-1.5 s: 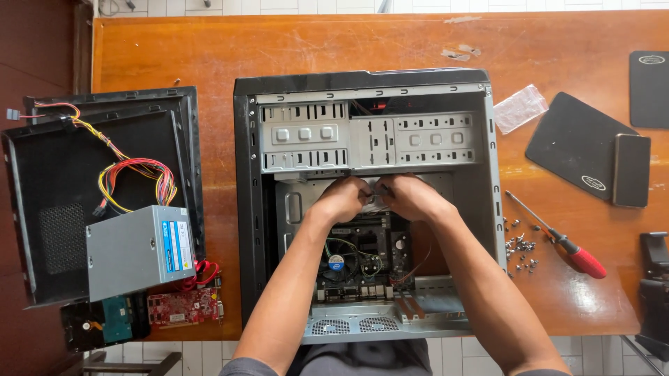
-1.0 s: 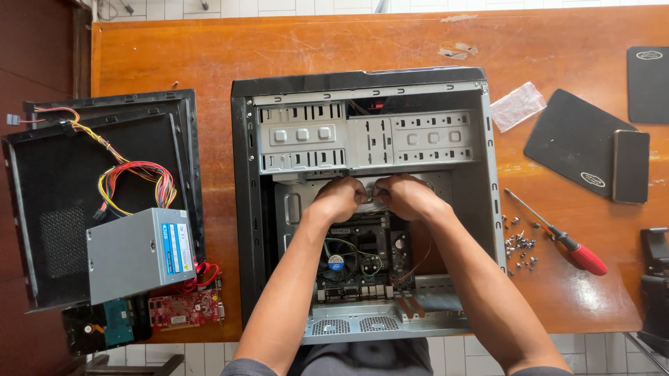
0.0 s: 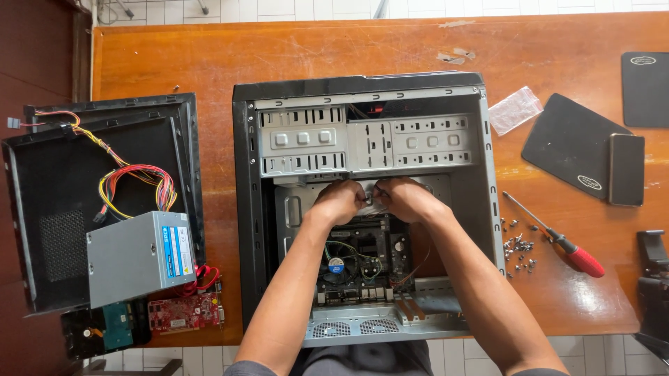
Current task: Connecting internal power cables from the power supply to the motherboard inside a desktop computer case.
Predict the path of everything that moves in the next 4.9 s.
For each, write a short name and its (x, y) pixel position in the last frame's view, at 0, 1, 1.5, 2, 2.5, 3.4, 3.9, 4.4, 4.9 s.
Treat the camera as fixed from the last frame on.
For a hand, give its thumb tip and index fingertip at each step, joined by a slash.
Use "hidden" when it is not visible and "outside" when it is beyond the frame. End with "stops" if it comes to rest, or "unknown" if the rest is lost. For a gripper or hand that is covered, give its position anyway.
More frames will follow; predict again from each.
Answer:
left hand: (365, 210)/(363, 203) (365, 198)/(364, 205) (366, 200)/(365, 206) (365, 206)/(367, 201) (358, 201)/(361, 206) (361, 197)/(365, 209) (367, 202)/(364, 208) (373, 213)/(368, 204) (371, 212)/(369, 205)

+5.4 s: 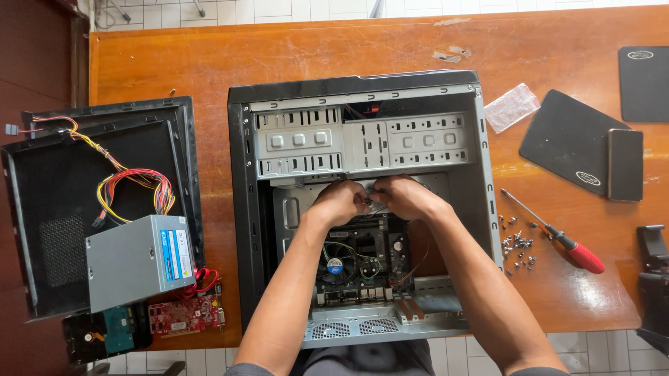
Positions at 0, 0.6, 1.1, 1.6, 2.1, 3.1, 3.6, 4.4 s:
thin wire bundle with small black connectors: (368, 195) (368, 192) (367, 193) (367, 195) (369, 202) (364, 207) stops
left hand: (369, 212)/(366, 203) (366, 205)/(368, 204) (365, 205)/(369, 203) (368, 208)/(368, 204) (366, 212)/(367, 210) (357, 218)/(354, 218) (365, 221)/(361, 218) (357, 218)/(358, 212)
right hand: (374, 198)/(375, 199) (375, 193)/(378, 195) (373, 194)/(379, 200) (372, 196)/(379, 200) (375, 211)/(375, 207) (376, 221)/(383, 220) (377, 219)/(382, 220) (373, 211)/(375, 214)

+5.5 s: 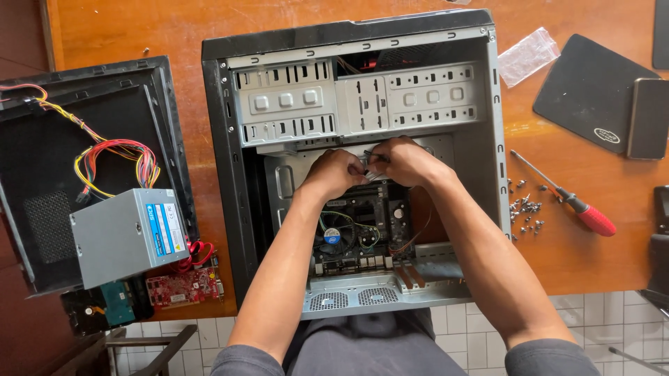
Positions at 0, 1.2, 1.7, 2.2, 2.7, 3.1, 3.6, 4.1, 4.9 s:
left hand: (366, 182)/(362, 173) (366, 171)/(366, 164) (364, 170)/(368, 165) (368, 172)/(367, 163) (366, 173)/(366, 166) (364, 177)/(364, 171) (362, 174)/(362, 171) (359, 184)/(362, 181) (355, 185)/(358, 186)
right hand: (373, 169)/(377, 171) (371, 163)/(377, 166) (375, 163)/(380, 171) (374, 163)/(379, 167) (369, 169)/(370, 165) (368, 170)/(370, 167) (369, 166)/(381, 176) (365, 181)/(380, 187) (370, 185)/(375, 190)

